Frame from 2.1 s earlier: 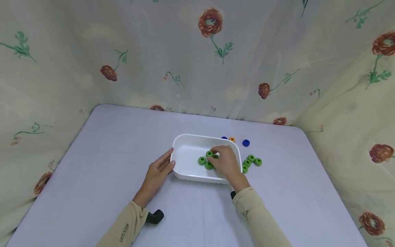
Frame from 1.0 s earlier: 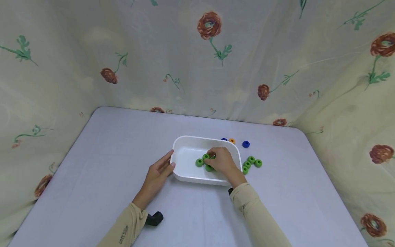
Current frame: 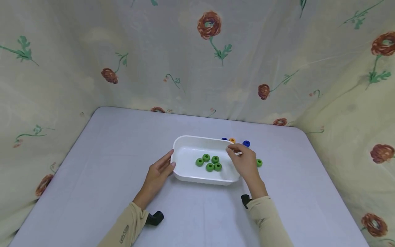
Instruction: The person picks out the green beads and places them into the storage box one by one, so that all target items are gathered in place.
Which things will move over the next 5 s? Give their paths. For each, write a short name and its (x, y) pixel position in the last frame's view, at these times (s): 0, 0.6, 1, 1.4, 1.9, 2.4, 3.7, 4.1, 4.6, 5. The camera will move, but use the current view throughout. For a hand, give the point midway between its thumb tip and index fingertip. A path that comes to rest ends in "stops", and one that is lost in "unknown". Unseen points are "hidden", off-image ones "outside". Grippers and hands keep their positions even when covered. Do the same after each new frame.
green bead: (259, 163) (259, 163) (259, 163) (259, 163) (259, 162) (259, 163) (250, 148) (222, 152) (204, 161) (203, 164)
right hand: (230, 146) (257, 153) (263, 156) (263, 159) (260, 160) (259, 160) (251, 147) (224, 151) (208, 161) (206, 163)

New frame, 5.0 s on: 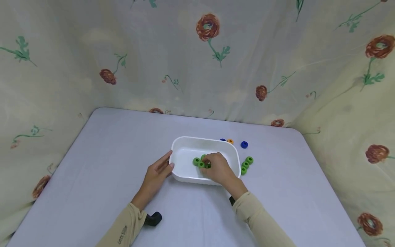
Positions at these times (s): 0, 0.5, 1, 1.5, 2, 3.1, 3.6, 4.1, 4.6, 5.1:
right hand: (204, 164) (205, 164) (206, 163) (212, 156) (239, 148) (252, 156) stops

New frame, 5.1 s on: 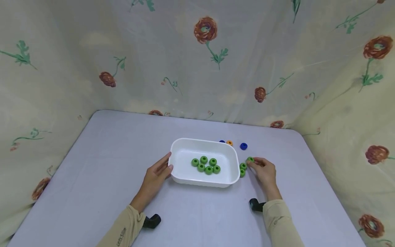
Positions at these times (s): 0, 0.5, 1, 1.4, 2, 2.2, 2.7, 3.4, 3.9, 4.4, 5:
green bead: (251, 161) (242, 150) (225, 151) (206, 161) (199, 170) stops
right hand: (251, 158) (244, 149) (227, 150) (209, 160) (202, 168) (202, 168) (204, 167) (206, 164) (220, 156) (247, 156) (250, 162)

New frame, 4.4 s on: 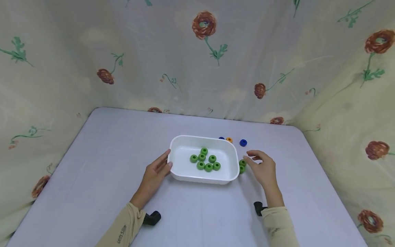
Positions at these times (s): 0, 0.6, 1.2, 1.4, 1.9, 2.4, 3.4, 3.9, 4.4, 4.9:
green bead: (243, 163) (243, 163) (242, 163) (243, 163) (244, 162) (244, 162) (246, 157) (235, 149) (211, 154) (197, 160)
right hand: (247, 153) (249, 158) (246, 159) (245, 158) (247, 158) (246, 158) (247, 153) (237, 147) (214, 152) (200, 158)

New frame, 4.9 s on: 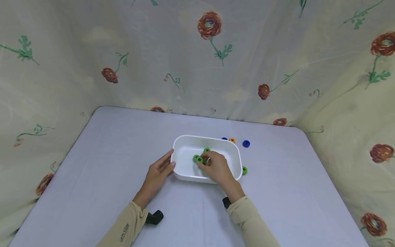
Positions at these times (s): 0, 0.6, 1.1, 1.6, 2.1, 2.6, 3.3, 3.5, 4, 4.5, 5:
right hand: (202, 158) (200, 160) (200, 161) (201, 162) (210, 153) (242, 150) (244, 164) (244, 165) (245, 166) (245, 167) (249, 161)

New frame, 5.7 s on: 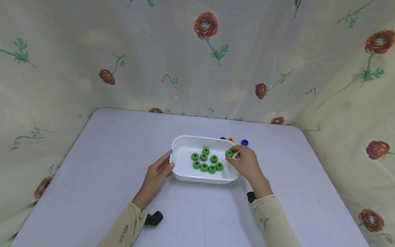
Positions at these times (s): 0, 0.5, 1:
green bead: (229, 154) (221, 157) (220, 159)
right hand: (230, 153) (222, 155) (223, 156)

